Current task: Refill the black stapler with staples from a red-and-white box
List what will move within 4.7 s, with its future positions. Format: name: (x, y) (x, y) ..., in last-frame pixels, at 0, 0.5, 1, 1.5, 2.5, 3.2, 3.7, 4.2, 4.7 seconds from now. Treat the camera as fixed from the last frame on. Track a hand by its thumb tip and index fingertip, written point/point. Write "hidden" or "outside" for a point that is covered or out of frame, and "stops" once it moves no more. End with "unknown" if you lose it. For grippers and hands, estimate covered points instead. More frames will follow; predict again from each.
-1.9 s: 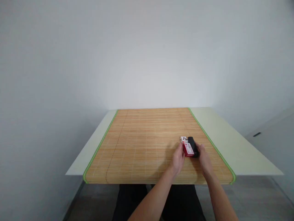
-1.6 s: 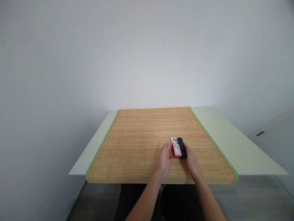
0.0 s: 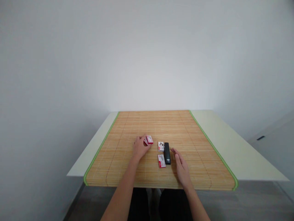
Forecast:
black stapler: (167, 153) (168, 153) (167, 153) (167, 152) (162, 149) (158, 148) (168, 148) stops
small red-and-white staple box: (146, 142) (143, 150) (140, 151) (138, 152) stops
small white box with black picture: (161, 146) (161, 146) (161, 146) (161, 145) (154, 137) stops
left hand: (151, 144)/(146, 135) (148, 148)/(143, 142) (147, 145)/(147, 137) (163, 150)/(163, 135) (156, 156)/(155, 149) (155, 152)/(155, 143) (155, 152)/(155, 143) (155, 153)/(154, 143) (159, 167)/(159, 160)
right hand: (178, 156)/(173, 150) (172, 157)/(172, 149) (171, 158)/(171, 150) (168, 159)/(171, 149) (167, 153)/(163, 147) (158, 149)/(155, 145) (184, 146)/(182, 141) (188, 149)/(189, 141) (169, 164)/(166, 156)

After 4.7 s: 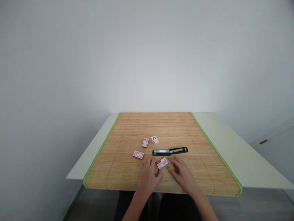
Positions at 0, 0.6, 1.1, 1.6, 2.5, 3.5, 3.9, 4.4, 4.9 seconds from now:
silver strip of staples: hidden hidden hidden hidden (159, 164) (157, 151) (157, 151) (157, 151) hidden
left hand: (159, 171)/(160, 163) (157, 169)/(157, 163) (157, 168)/(158, 161) (159, 170)/(157, 164) (157, 170)/(155, 162) (157, 163)/(156, 153) (157, 163)/(156, 153) (159, 166)/(156, 153) (157, 170)/(156, 163)
right hand: (170, 168)/(167, 160) (169, 168)/(168, 166) (169, 168)/(168, 166) (169, 168)/(169, 165) (174, 168)/(171, 162) (162, 153)/(161, 152) (162, 153)/(160, 152) (158, 149)/(159, 150) (158, 164)/(158, 165)

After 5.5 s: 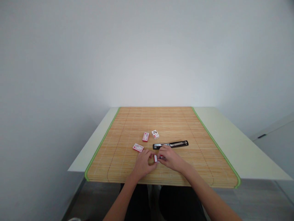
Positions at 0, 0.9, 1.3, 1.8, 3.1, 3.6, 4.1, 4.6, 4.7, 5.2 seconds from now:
black stapler: (170, 145) (170, 145) (170, 145) (170, 145) (168, 144) (168, 149) (166, 149) (165, 149) (165, 149) (164, 146)
red-and-white staple box with red corner: (159, 158) (162, 159) (162, 159) (162, 159) (160, 159) (159, 153) (161, 154) (160, 154) (158, 154) (150, 145)
left hand: (156, 163)/(156, 157) (158, 164)/(156, 158) (158, 164)/(157, 153) (158, 160)/(160, 151) (157, 168)/(161, 154) (162, 161)/(158, 148) (164, 161)/(160, 149) (163, 161)/(159, 149) (160, 159)/(157, 149) (151, 150)/(151, 140)
right hand: (159, 160)/(159, 160) (169, 163)/(167, 158) (173, 162)/(172, 156) (184, 145)/(181, 139) (171, 150)/(169, 140) (170, 154)/(170, 147) (169, 155)/(167, 148) (168, 155)/(167, 147) (167, 155)/(168, 146) (164, 151)/(165, 140)

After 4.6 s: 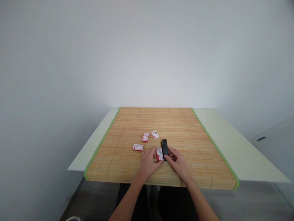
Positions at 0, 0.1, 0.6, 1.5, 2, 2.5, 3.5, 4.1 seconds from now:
black stapler: (165, 149) (165, 149) (163, 146) (163, 146) (163, 145) (148, 146) (134, 143) (134, 143)
red-and-white staple box with red corner: (159, 155) (157, 154) (150, 145) (148, 144) (130, 139) stops
small red-and-white staple box: (146, 137) (146, 137) (146, 137) (141, 136) (121, 136) stops
small red-and-white staple box: (138, 147) (138, 147) (136, 148) (131, 149) (114, 151) (118, 149) (125, 145) (124, 146)
small white box with black picture: (155, 134) (155, 134) (155, 134) (151, 134) (131, 132) stops
left hand: (162, 161)/(159, 150) (160, 159)/(157, 149) (151, 151)/(151, 140) (151, 144)/(152, 134) (132, 139)/(131, 131) (121, 141)/(122, 136) (122, 140)/(123, 136) (130, 153)/(123, 146)
right hand: (167, 156)/(167, 148) (166, 156)/(168, 147) (164, 151)/(165, 141) (163, 151)/(165, 141) (163, 151)/(165, 141) (147, 152)/(150, 141) (132, 151)/(137, 137) (162, 155)/(163, 144)

